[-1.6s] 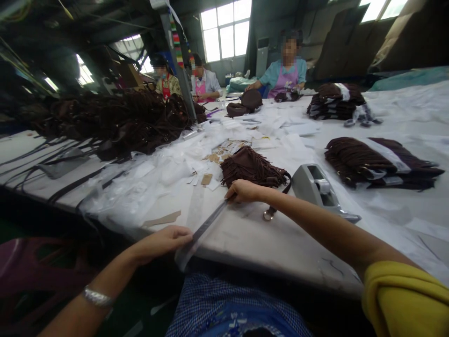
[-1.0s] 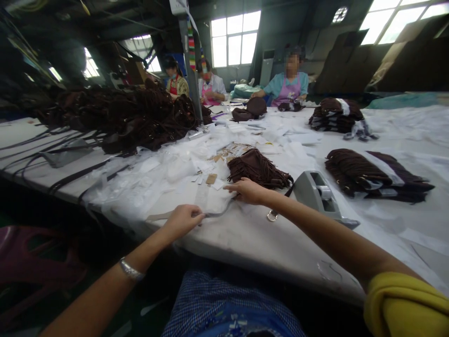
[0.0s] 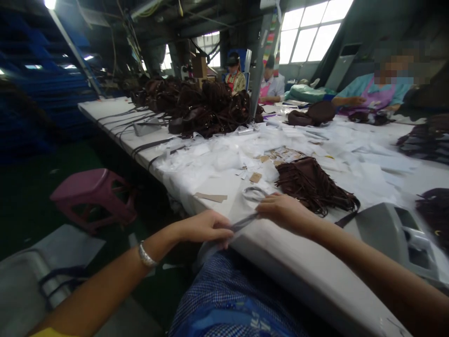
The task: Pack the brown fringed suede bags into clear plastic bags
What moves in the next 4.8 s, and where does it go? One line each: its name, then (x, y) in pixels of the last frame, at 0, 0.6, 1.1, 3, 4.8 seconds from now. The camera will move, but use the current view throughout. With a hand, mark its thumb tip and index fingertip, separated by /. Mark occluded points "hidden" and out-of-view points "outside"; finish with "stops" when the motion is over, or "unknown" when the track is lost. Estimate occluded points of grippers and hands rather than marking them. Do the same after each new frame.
brown bag strap in clear plastic sleeve: (243, 223) (247, 215) (250, 199) (277, 191) (241, 187)
left hand: (236, 233)/(230, 245) (242, 223)/(236, 234) (236, 227)/(231, 234) unknown
right hand: (257, 215)/(261, 219) (270, 212)/(255, 213) (284, 180)/(283, 180) (316, 249)/(305, 248) (311, 244)/(304, 242)

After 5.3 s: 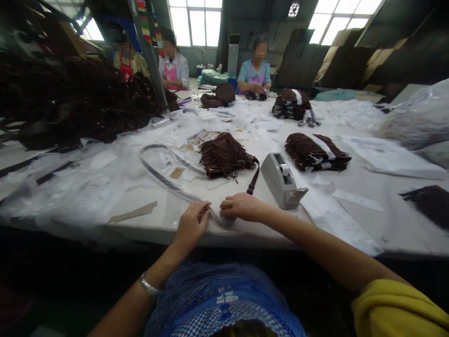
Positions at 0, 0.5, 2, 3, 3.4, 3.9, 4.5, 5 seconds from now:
brown bag strap in clear plastic sleeve: (161, 179) (167, 176) (167, 180) (168, 181) (169, 182) (174, 180) (167, 197) (163, 209)
left hand: (208, 212)/(212, 204) (214, 212)/(218, 205) (221, 217)/(225, 214) (219, 214)/(227, 205) (222, 213)/(228, 204) (227, 215)/(226, 211) (223, 224)/(227, 216) (224, 224)/(231, 216)
right hand: (227, 213)/(223, 215) (220, 211)/(218, 209) (235, 213)/(229, 213) (237, 209)/(233, 212) (232, 214)/(227, 208) (236, 212)/(225, 207) (234, 225)/(228, 221) (237, 226)/(232, 222)

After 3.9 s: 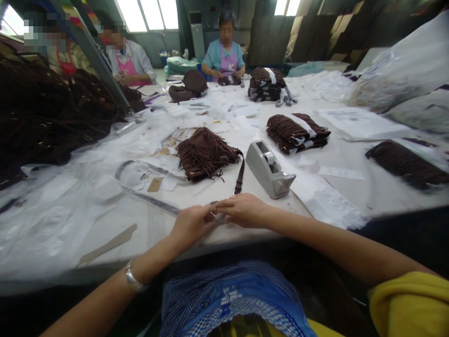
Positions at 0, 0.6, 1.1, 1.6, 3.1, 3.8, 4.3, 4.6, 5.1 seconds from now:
brown bag strap in clear plastic sleeve: (147, 198) (143, 220) (141, 236) (150, 241) (173, 221) (184, 232) (224, 217) stops
left hand: (218, 222)/(216, 218) (216, 233)/(218, 223) (216, 233)/(222, 222) (221, 228)/(222, 219) (228, 235)/(230, 222) (230, 235)/(231, 232) (222, 230)/(223, 227) (228, 237)/(227, 224) (227, 241)/(225, 227)
right hand: (227, 216)/(215, 213) (227, 231)/(220, 227) (230, 231)/(225, 227) (231, 225)/(224, 223) (239, 231)/(234, 228) (248, 222)/(235, 223) (244, 219)/(230, 220) (235, 233)/(230, 227) (234, 233)/(226, 230)

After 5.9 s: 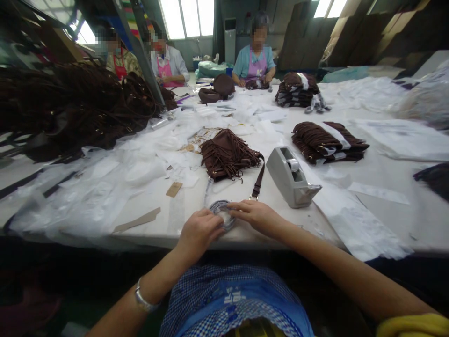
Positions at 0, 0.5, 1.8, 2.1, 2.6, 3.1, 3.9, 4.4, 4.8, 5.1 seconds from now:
brown bag strap in clear plastic sleeve: (222, 214) (217, 209) (187, 203) (187, 203) (182, 204) (183, 194) (207, 190) stops
brown and white paper strip: hidden hidden hidden (150, 184) (139, 156) (201, 191) (195, 190) stops
left hand: (221, 228)/(220, 226) (219, 224)/(222, 218) (182, 218)/(189, 208) (183, 216)/(190, 207) (179, 214)/(186, 203) (180, 200)/(184, 193) (204, 201)/(206, 190) (206, 197)/(205, 188) (206, 199)/(201, 199) (205, 196)/(192, 187)
right hand: (239, 215)/(227, 213) (233, 210)/(230, 199) (150, 184)/(145, 189) (153, 187)/(155, 189) (141, 155)/(141, 159) (205, 192)/(205, 191) (208, 196)/(202, 192) (210, 196)/(205, 187) stops

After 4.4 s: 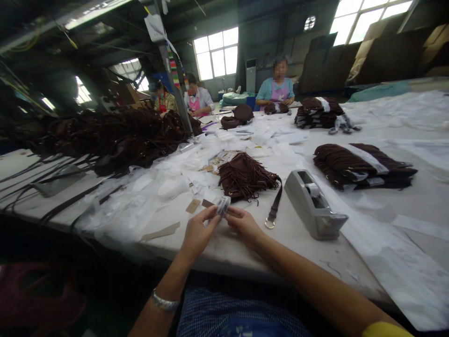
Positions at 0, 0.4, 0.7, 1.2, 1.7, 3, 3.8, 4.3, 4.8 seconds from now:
brown bag strap in clear plastic sleeve: (223, 207) (222, 207) (223, 207) (216, 211) (217, 214) (219, 211) (228, 202) (223, 207) (217, 210)
brown and white paper strip: (211, 205) (212, 206) (213, 207) (214, 212) (207, 213) (214, 219) (215, 216) (217, 214) (211, 213)
left hand: (221, 217)/(221, 208) (220, 218)/(216, 217) (220, 215)/(209, 206) (212, 216)/(209, 205) (212, 222)/(213, 215) (214, 221)/(214, 220) (220, 226)/(218, 203) (219, 220)/(219, 213) (214, 217)/(211, 209)
right hand: (225, 215)/(221, 206) (223, 216)/(220, 207) (223, 215)/(221, 207) (230, 209)/(224, 207) (219, 222)/(219, 217) (218, 220)/(223, 219) (221, 216)/(221, 210) (220, 217)/(222, 218) (251, 211)/(250, 206)

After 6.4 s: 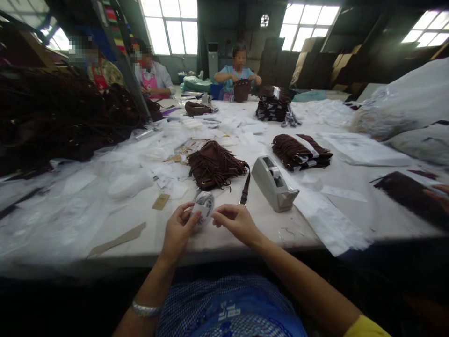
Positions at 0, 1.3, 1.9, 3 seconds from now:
left hand: (200, 212)/(196, 203) (197, 214)/(194, 204) (200, 216)/(197, 207) (193, 220)/(190, 205)
right hand: (212, 215)/(213, 219) (199, 212)/(201, 217) (208, 213)/(203, 216) (218, 213)/(212, 211)

